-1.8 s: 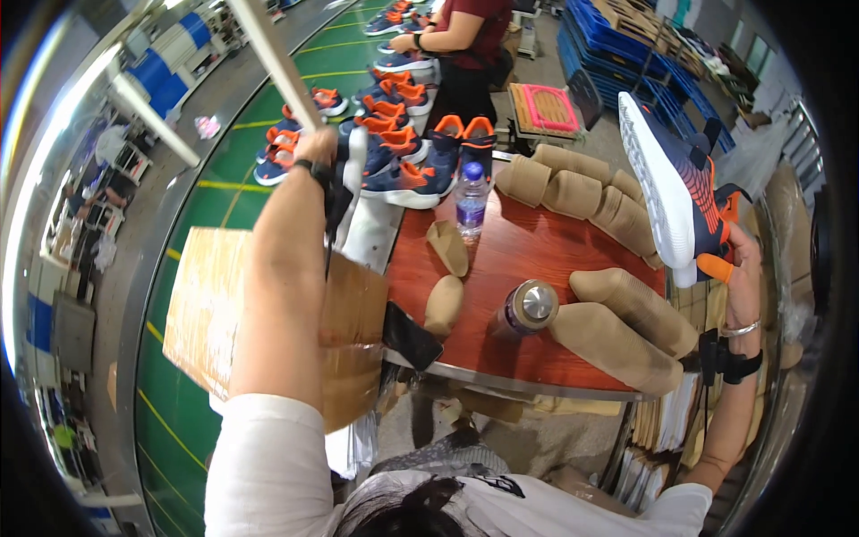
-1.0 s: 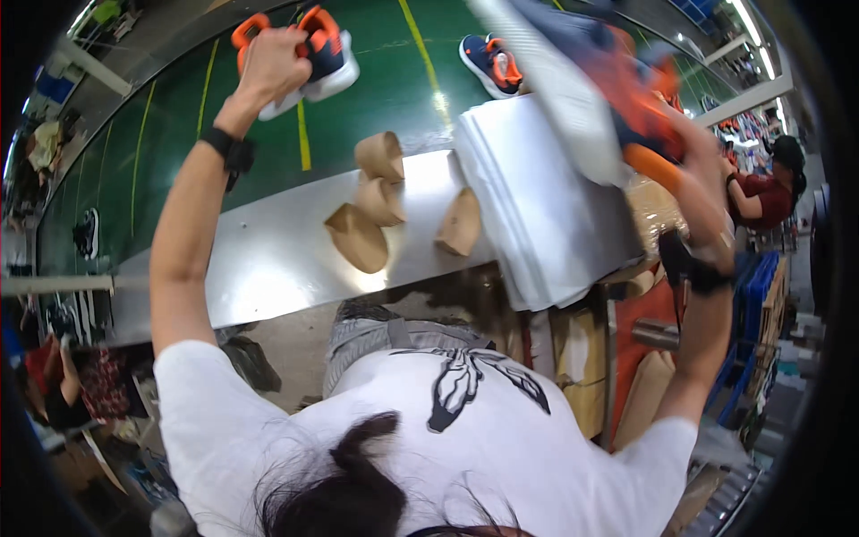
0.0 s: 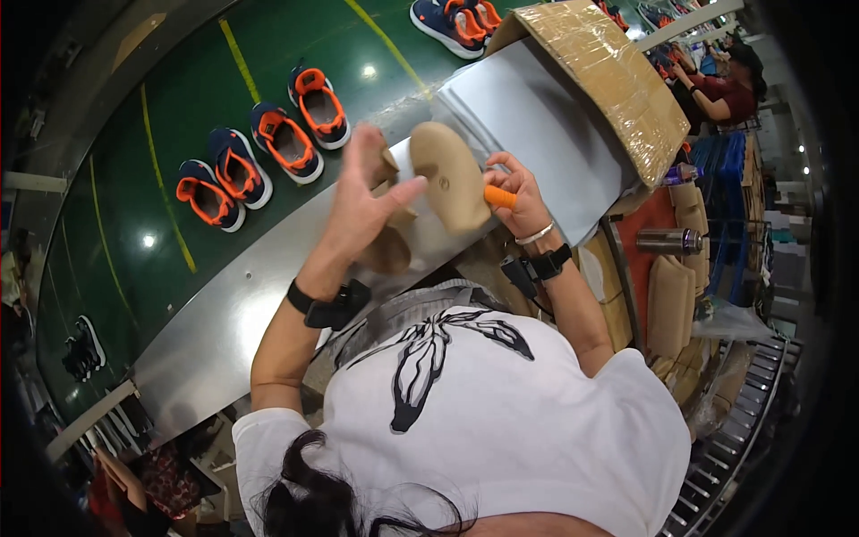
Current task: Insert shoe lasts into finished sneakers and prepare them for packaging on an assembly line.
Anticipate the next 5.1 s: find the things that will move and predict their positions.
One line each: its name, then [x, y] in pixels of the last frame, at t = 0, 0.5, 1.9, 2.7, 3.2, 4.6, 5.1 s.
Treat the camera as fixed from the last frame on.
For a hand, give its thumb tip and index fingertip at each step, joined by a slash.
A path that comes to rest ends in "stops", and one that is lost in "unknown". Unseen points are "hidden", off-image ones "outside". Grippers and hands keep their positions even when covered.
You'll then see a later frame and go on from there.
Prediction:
navy and orange sneaker: [286, 142] [286, 142] [286, 142] [312, 136] [296, 132] [352, 82] [352, 82]
brown cardboard shoe form: [450, 177] [499, 229] [402, 138] [322, 132] [312, 134] hidden hidden
brown cardboard shoe form: [385, 251] [385, 251] [385, 251] [385, 251] [385, 251] [356, 63] outside
white tissue sheet: hidden [502, 136] [397, 122] [326, 132] [317, 134] hidden hidden
white tissue sheet: hidden hidden hidden hidden hidden [424, 84] [544, 22]
left hand: [397, 160]/[376, 126] [505, 239]/[502, 212] [407, 137]/[352, 94] [293, 116]/[286, 108] [288, 116]/[286, 107] [387, 98]/[369, 68] [503, 222]/[536, 188]
right hand: [478, 194]/[482, 166] [520, 120]/[514, 107] [340, 93]/[359, 51] [328, 127]/[326, 99] [322, 150]/[314, 140] [411, 72]/[413, 32] [527, 15]/outside

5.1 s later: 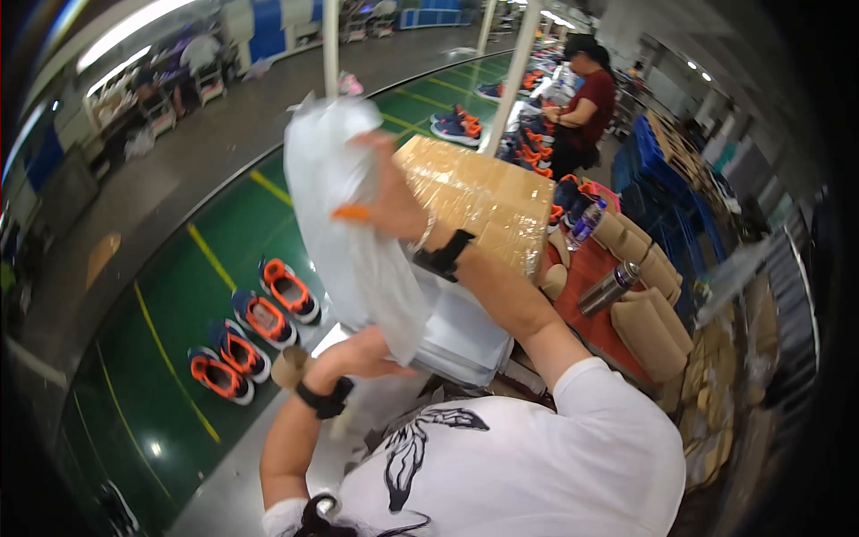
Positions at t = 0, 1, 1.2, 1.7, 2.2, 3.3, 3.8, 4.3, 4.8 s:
brown cardboard shoe form: [336, 154] [396, 237] [352, 273] [329, 288] [550, 384] hidden hidden hidden hidden
white tissue sheet: [346, 215] [407, 254] [399, 258] [463, 302] [556, 429] [623, 410] [630, 413] [616, 432] [485, 352]
left hand: [410, 374]/[425, 335] [377, 291]/[391, 261] [377, 292]/[367, 264] [297, 286]/[302, 271] [542, 370]/[552, 354] [628, 342]/[647, 324] [629, 345]/[647, 322] [572, 423]/[594, 405] [370, 359]/[365, 344]
right hand: [334, 216]/[356, 141] [452, 215]/[394, 231] [436, 222]/[385, 228] [514, 233]/[487, 226] [566, 404]/[569, 395] [646, 389]/[648, 379] [649, 410]/[659, 398] [632, 420]/[636, 410] [474, 350]/[472, 346]

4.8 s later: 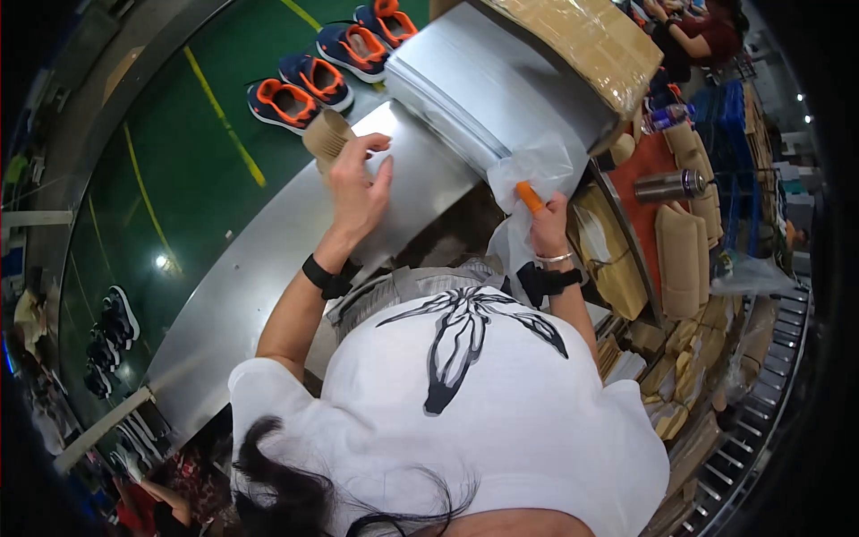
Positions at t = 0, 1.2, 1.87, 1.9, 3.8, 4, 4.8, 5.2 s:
navy and orange sneaker: [283, 106] [283, 106] [283, 106] [283, 106] [283, 106] [292, 95] [232, 151] [232, 151]
navy and orange sneaker: [317, 81] [317, 81] [317, 81] [317, 81] [317, 81] [319, 65] [248, 114] [248, 114]
navy and orange sneaker: [354, 51] [354, 51] [354, 51] [354, 51] [354, 51] [349, 42] [220, 60] [279, 83]
navy and orange sneaker: [389, 21] [389, 21] hidden hidden [372, 22] [381, 22] [260, 29] [260, 29]
brown cardboard shoe form: hidden [299, 76] [315, 30] [319, 23] [230, 91] [227, 121] [273, 52] [333, 48]
white tissue sheet: [530, 195] [409, 57] [324, 60] [324, 50] [217, 95] [216, 130] [257, 58] [331, 46]
left hand: [394, 161]/[393, 140] [308, 82]/[296, 75] [316, 41]/[330, 24] [311, 34]/[326, 17] [232, 92]/[208, 84] [229, 126]/[209, 121] [236, 67]/[242, 52] [275, 60]/[257, 51]
right hand: [520, 188]/[518, 182] outside [334, 36]/outside [339, 26]/outside [376, 47]/[377, 34] [392, 35]/[393, 20] [285, 73]/[288, 41] [343, 58]/[354, 37]

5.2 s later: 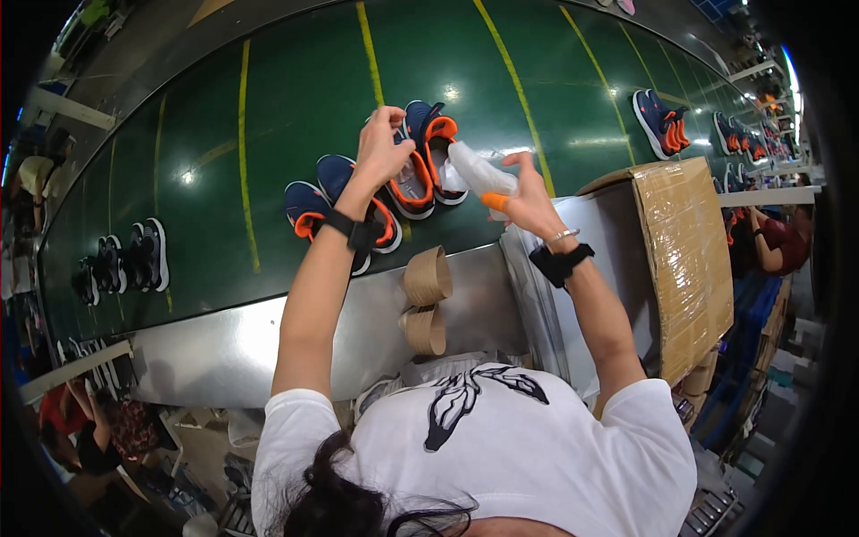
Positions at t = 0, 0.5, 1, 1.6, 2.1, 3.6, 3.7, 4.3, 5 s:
brown cardboard shoe form: [481, 172] [457, 161] [458, 151] stops
brown cardboard shoe form: hidden hidden [427, 284] [514, 361] [508, 314] [212, 295] [211, 292] [189, 296] [342, 230]
white tissue sheet: [481, 172] [457, 159] [458, 148] stops
white tissue sheet: hidden hidden hidden [563, 281] [503, 292] [241, 289] [239, 286] [211, 296] [354, 224]
left hand: [414, 138]/[399, 112] [444, 140]/[439, 123] [438, 311]/[439, 259] [491, 344]/[494, 328] [509, 297]/[509, 256] [287, 326]/[276, 266] [289, 322]/[276, 263] [269, 282]/[259, 249] [355, 215]/[353, 193]
right hand: [486, 197]/[506, 170] [454, 161]/[469, 132] [446, 272]/[451, 267] [563, 275]/[567, 268] [536, 271]/[544, 239] [243, 269]/[240, 250] [237, 267]/[234, 245] [228, 273]/[235, 251] [385, 253]/[396, 206]

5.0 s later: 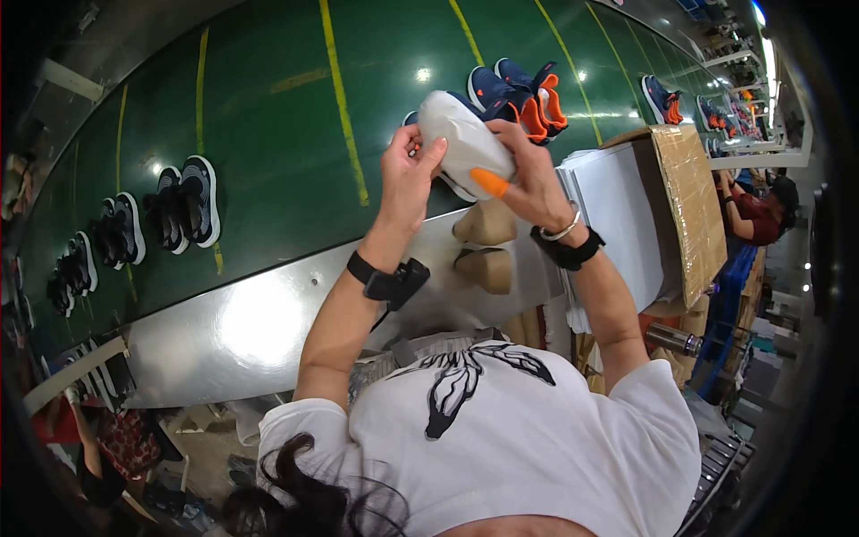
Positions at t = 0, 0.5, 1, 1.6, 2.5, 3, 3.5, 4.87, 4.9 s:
navy and orange sneaker: [413, 124] [430, 142] [417, 126] [446, 142] stops
navy and orange sneaker: [427, 135] [427, 135] [427, 135] [427, 135] [427, 135] [427, 135] [427, 135] [462, 102] [462, 105]
brown cardboard shoe form: hidden hidden hidden [478, 282] [567, 190] [618, 180] [617, 221] [468, 110] [468, 113]
white tissue sheet: hidden hidden hidden hidden [585, 203] [581, 201] [602, 195] [468, 109] [468, 112]
short stack of cardboard shoe forms: [485, 270] [485, 270] [485, 270] [456, 280] [372, 272] stops
left hand: [440, 144]/[431, 127] [438, 139]/[429, 130] [446, 142]/[442, 130] [479, 297]/[484, 263] [572, 220]/[564, 196] [593, 263]/[601, 235] [609, 209]/[609, 171] [465, 96]/[461, 92] [463, 95]/[460, 91]
right hand: [478, 174]/[489, 132] [458, 161]/[463, 139] [443, 174]/[442, 165] [478, 288]/[480, 284] [599, 201]/[602, 181] [631, 180]/[669, 172] [617, 196]/[641, 180] [467, 129]/[477, 98] [467, 127]/[475, 98]

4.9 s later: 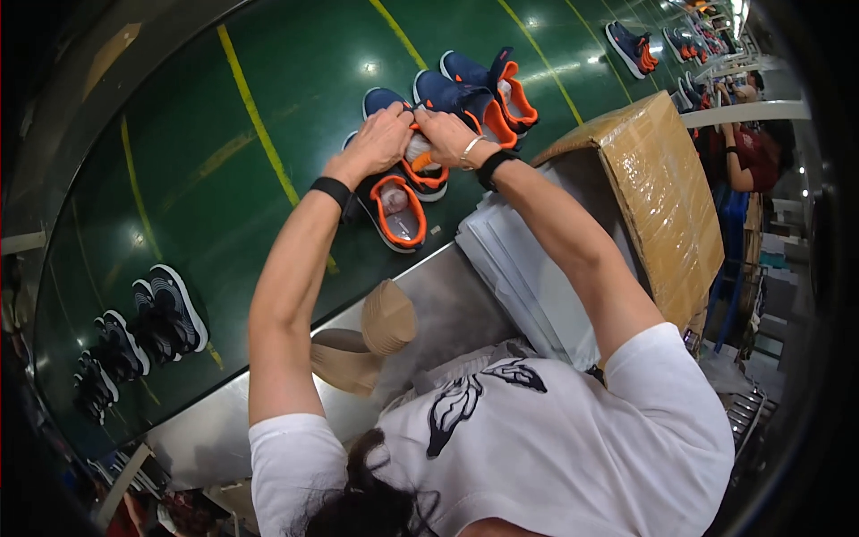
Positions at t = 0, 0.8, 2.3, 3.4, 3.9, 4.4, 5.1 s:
navy and orange sneaker: [409, 144] [474, 137] stops
brown cardboard shoe form: [419, 149] [581, 199] hidden hidden hidden hidden hidden
brown cardboard shoe form: hidden hidden [673, 313] [490, 298] [497, 270] [446, 318] [233, 352]
brown cardboard shoe form: hidden hidden [603, 358] hidden hidden [459, 299] [459, 299]
white tissue sheet: [419, 148] [581, 199] hidden hidden hidden hidden hidden
white tissue sheet: hidden hidden hidden [567, 236] [531, 275] [363, 293] [220, 353]
left hand: [408, 132]/[403, 128] [611, 116]/[611, 85] [671, 313]/[671, 307] [491, 311]/[493, 281] [519, 280]/[519, 244] [449, 324]/[447, 277] [244, 360]/[222, 330]
right hand: [421, 165]/[424, 128] [559, 342]/[571, 339] [632, 380]/[644, 379] [563, 233]/[562, 223] [519, 269]/[548, 245] [443, 329]/[553, 269] [250, 364]/[218, 332]

